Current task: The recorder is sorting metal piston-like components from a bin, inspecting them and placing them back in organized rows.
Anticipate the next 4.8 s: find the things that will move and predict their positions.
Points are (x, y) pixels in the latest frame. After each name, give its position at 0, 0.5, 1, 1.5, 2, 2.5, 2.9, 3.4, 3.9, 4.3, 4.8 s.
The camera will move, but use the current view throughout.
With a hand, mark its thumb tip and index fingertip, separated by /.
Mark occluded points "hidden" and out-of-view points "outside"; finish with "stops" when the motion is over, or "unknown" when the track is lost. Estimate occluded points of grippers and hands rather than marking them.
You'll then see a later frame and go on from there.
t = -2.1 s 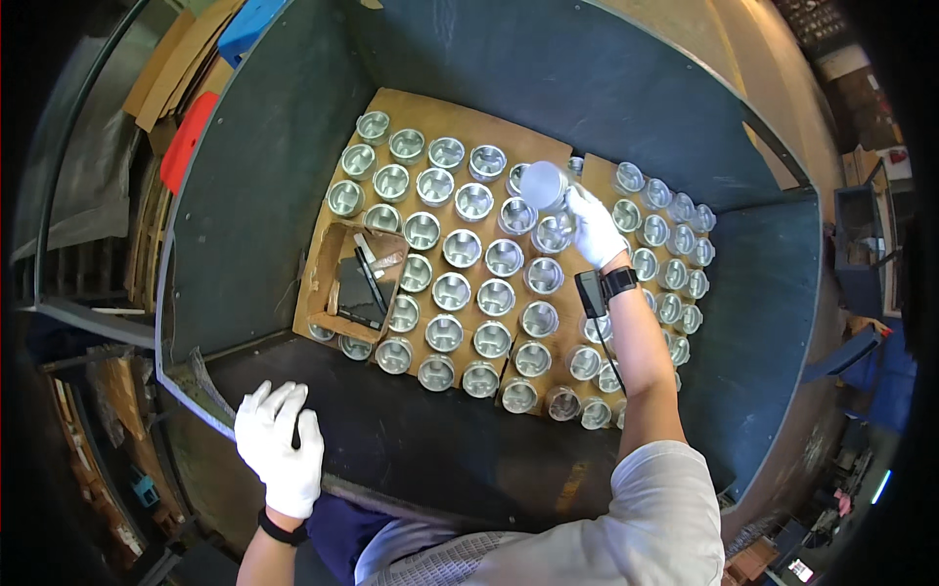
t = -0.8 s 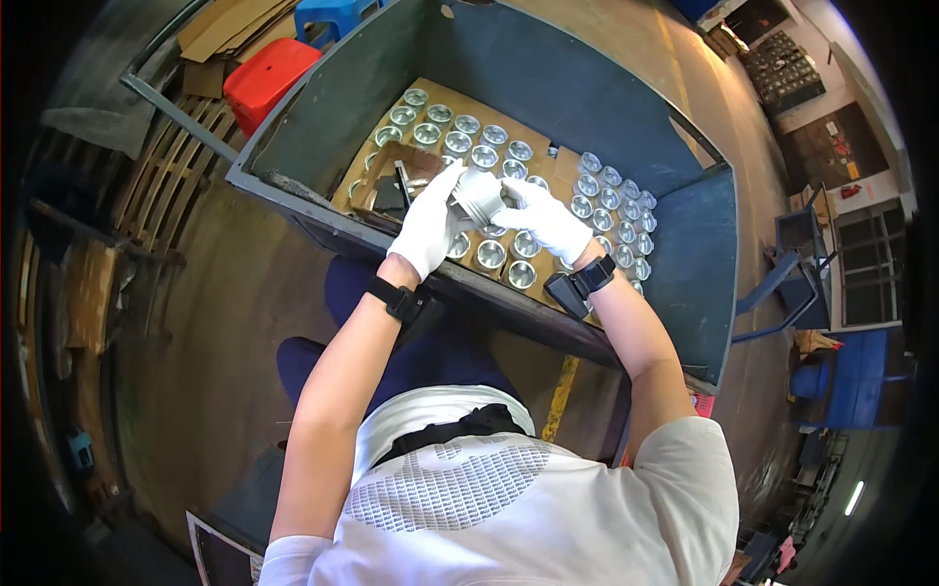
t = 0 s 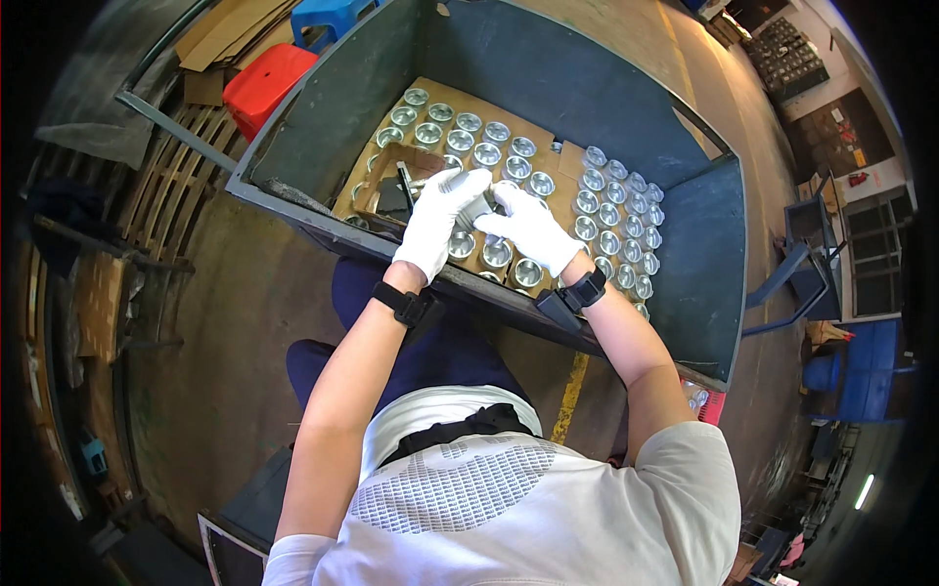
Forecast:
silver metal piston: (472, 202) (474, 199) (469, 192) (486, 197) (472, 191) (503, 208) (620, 105) (568, 155) (548, 159) stops
left hand: (478, 175)/(479, 172) (465, 175)/(470, 170) (451, 158)/(483, 167) (473, 170)/(495, 169) (445, 163)/(478, 167) (459, 164)/(503, 200) (474, 223)/(474, 208) (463, 247)/(463, 244) (460, 257)/(464, 248) (465, 247)/(469, 240) (470, 248)/(470, 244)
right hand: (477, 224)/(483, 201) (482, 216)/(480, 204) (495, 201)/(490, 190) (498, 161)/(491, 177) (533, 150)/(519, 164) (487, 186)/(480, 179) (624, 112)/(623, 112) (570, 172)/(573, 179) (549, 177)/(548, 181) (547, 223)/(548, 229) (548, 339)/(546, 329)

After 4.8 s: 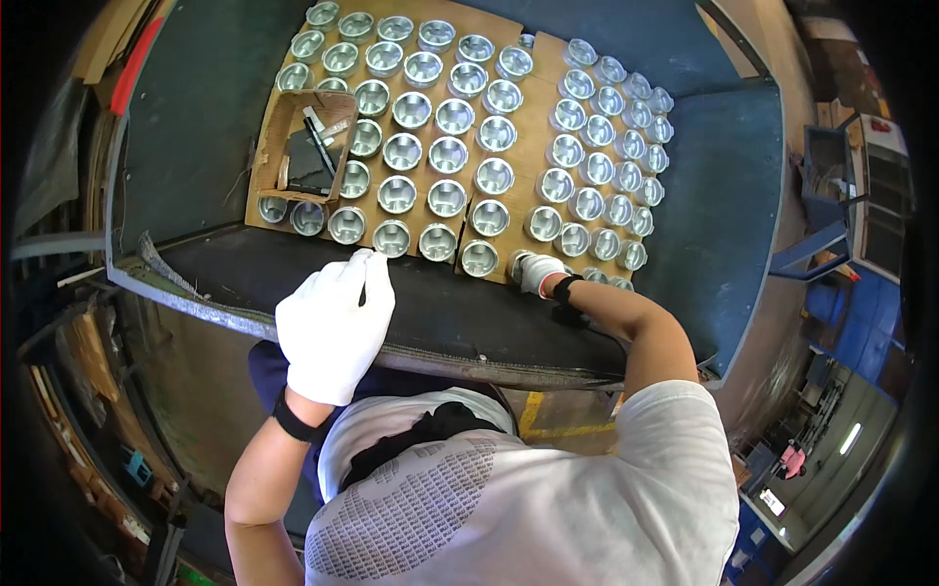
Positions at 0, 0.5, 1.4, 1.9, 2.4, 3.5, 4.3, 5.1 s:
silver metal piston: (522, 267) (504, 235) (352, 122) (331, 123) (450, 204) (561, 242) (541, 247) (549, 273)
left hand: (369, 272)/(369, 267) (379, 261)/(377, 259) (439, 281)/(427, 298) (437, 278)/(438, 277) (337, 285)/(326, 245) unknown
right hand: (525, 284)/(523, 270) (522, 221)/(512, 220) (425, 79)/(403, 104) (378, 81)/(365, 102) (496, 117)/(455, 151) (565, 182)/(567, 200) (538, 251)/(507, 211) (540, 266)/(514, 220)

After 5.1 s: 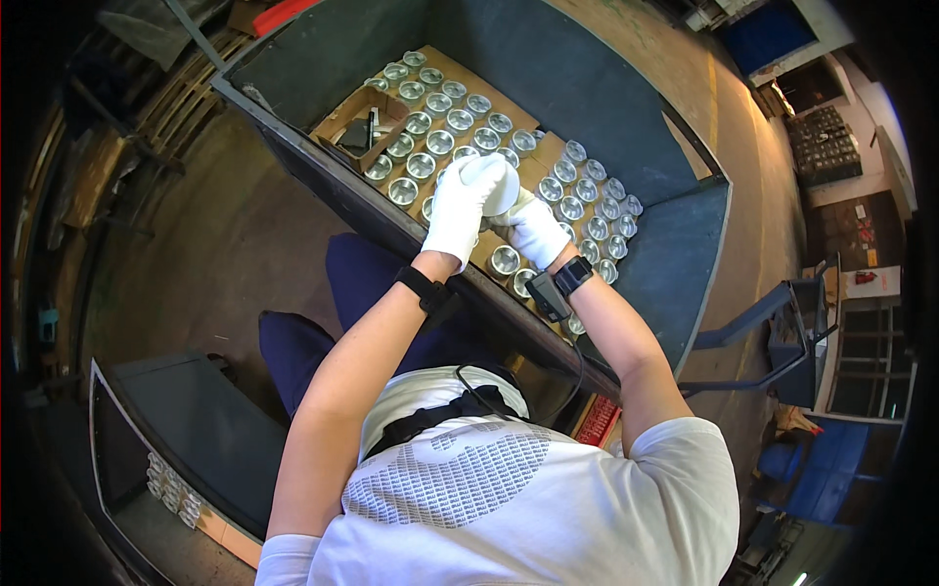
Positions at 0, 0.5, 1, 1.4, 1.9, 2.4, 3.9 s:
silver metal piston: (493, 186) (490, 185) (491, 186) (496, 186) (488, 176) (471, 174) (483, 182)
left hand: (502, 172)/(494, 161) (453, 154)/(478, 161) (463, 155)/(489, 156) (508, 184)/(488, 157) (510, 200)/(488, 156) (500, 191)/(497, 162) (463, 145)/(508, 153)
right hand: (489, 213)/(481, 180) (506, 209)/(495, 180) (513, 203)/(502, 180) (514, 206)/(504, 184) (511, 187)/(500, 171) (508, 176)/(489, 166) (513, 198)/(508, 182)

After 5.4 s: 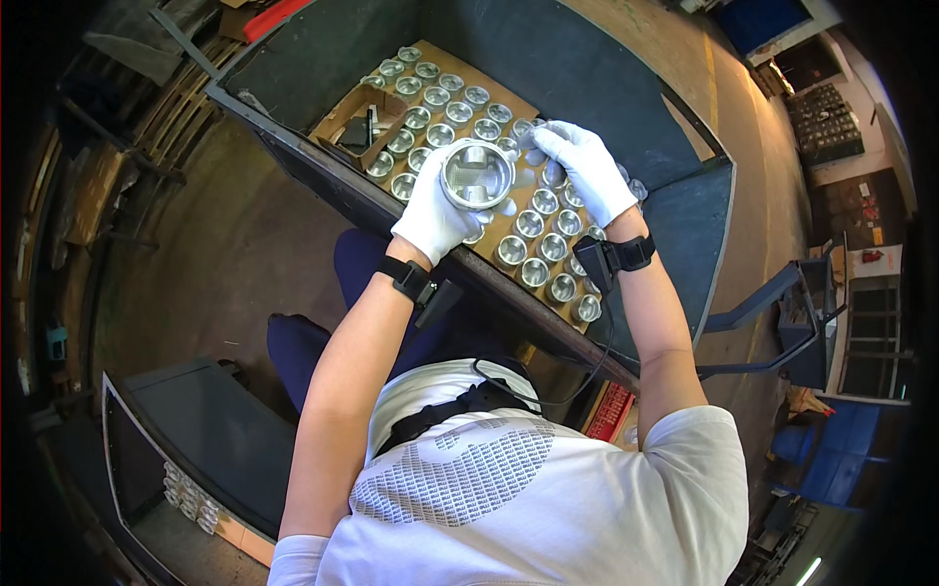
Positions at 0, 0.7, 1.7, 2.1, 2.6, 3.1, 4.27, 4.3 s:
silver metal piston: (477, 174) (539, 176) (481, 274) (481, 274) (481, 274) hidden hidden hidden
silver metal piston: (512, 249) (512, 249) (512, 249) (509, 248) (510, 186) (527, 162) (492, 165) (493, 165)
left hand: (509, 211)/(503, 160) (444, 157)/(448, 135) (445, 174)/(436, 168) (451, 173)/(445, 169) (456, 172)/(450, 169) (483, 149)/(494, 160) (462, 141)/(485, 143) (463, 140)/(486, 142)
right hand: (537, 135)/(525, 145) (552, 183)/(547, 186) (495, 269)/(502, 266) (503, 263)/(505, 260) (530, 178)/(514, 182) (547, 149)/(540, 160) (510, 183)/(504, 158) (513, 183)/(504, 158)

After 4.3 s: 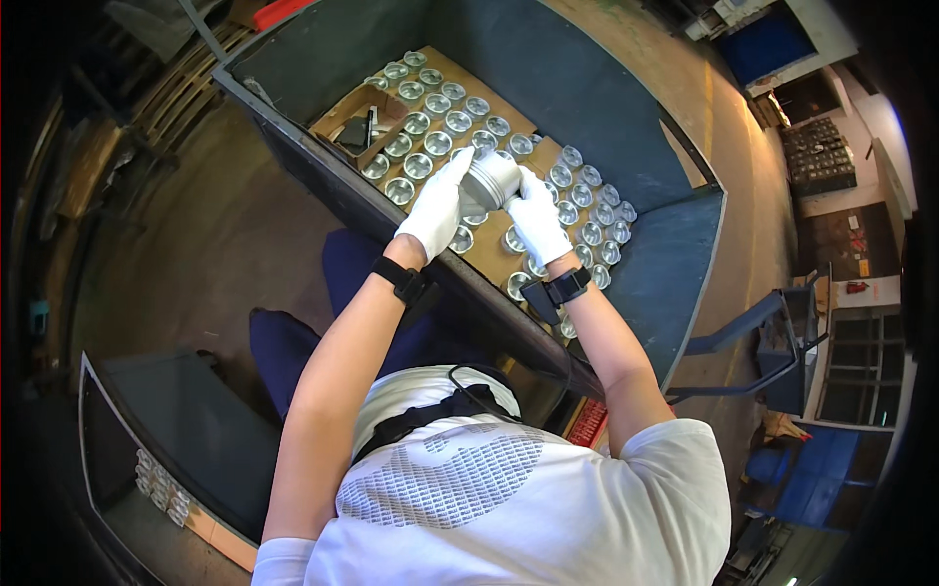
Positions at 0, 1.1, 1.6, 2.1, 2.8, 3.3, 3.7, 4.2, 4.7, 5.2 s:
silver metal piston: (490, 179) (476, 176) (486, 180) (462, 171) (454, 177) (467, 183) (486, 187) (502, 248) (484, 261) (486, 261)
left hand: (463, 152)/(485, 155) (454, 142)/(486, 151) (469, 147)/(492, 155) (433, 145)/(473, 149) (435, 139)/(488, 146) (446, 142)/(487, 143) (471, 154)/(500, 162) (456, 187)/(451, 155) (453, 197)/(455, 168) (453, 203)/(458, 177)
right hand: (506, 197)/(500, 172) (497, 183)/(498, 184) (499, 148)/(491, 163) (524, 148)/(515, 161) (519, 158)/(513, 168) (518, 163)/(509, 167) (499, 193)/(490, 181) (506, 261)/(509, 264) (488, 279)/(493, 282) (507, 254)/(511, 251)

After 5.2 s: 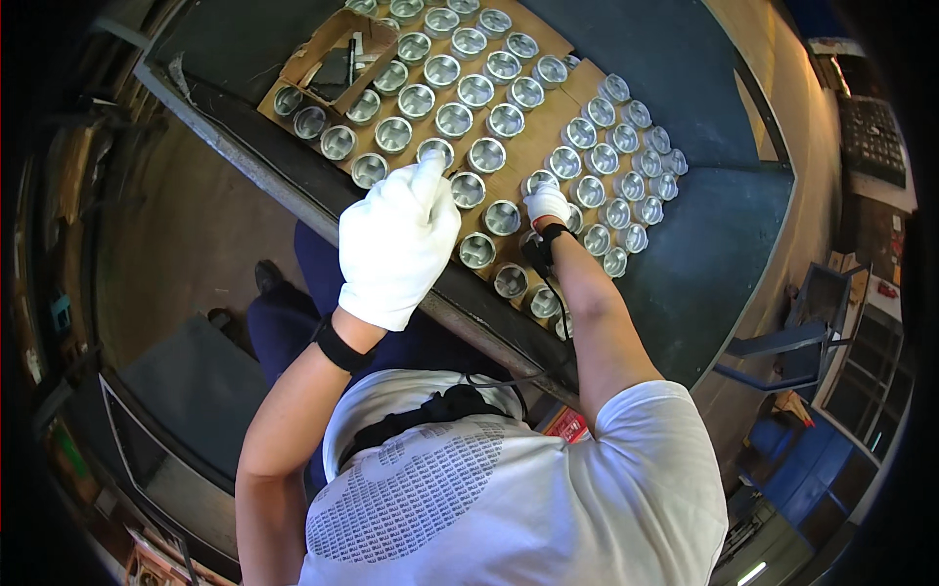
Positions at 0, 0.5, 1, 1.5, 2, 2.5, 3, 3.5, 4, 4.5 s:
silver metal piston: (540, 186) (525, 165) (536, 177) (507, 167) (483, 188) (455, 209) (454, 217) (360, 207) (133, 123) (137, 81)
left hand: (438, 192)/(442, 158) (447, 187)/(446, 161) (455, 153)/(462, 142) (446, 124)/(478, 119) (452, 121)/(487, 117) (433, 115)/(476, 109) (452, 132)/(483, 114) (452, 188)/(412, 81) (169, 100)/(179, 64) (222, 70)/(187, 76)
right hand: (533, 198)/(539, 194) (553, 147)/(537, 150) (577, 140)/(565, 148) (522, 166)/(515, 123) (517, 163)/(517, 125) (509, 191)/(498, 145) (510, 193)/(501, 153) (501, 171)/(473, 122) outside (369, 48)/(375, 50)

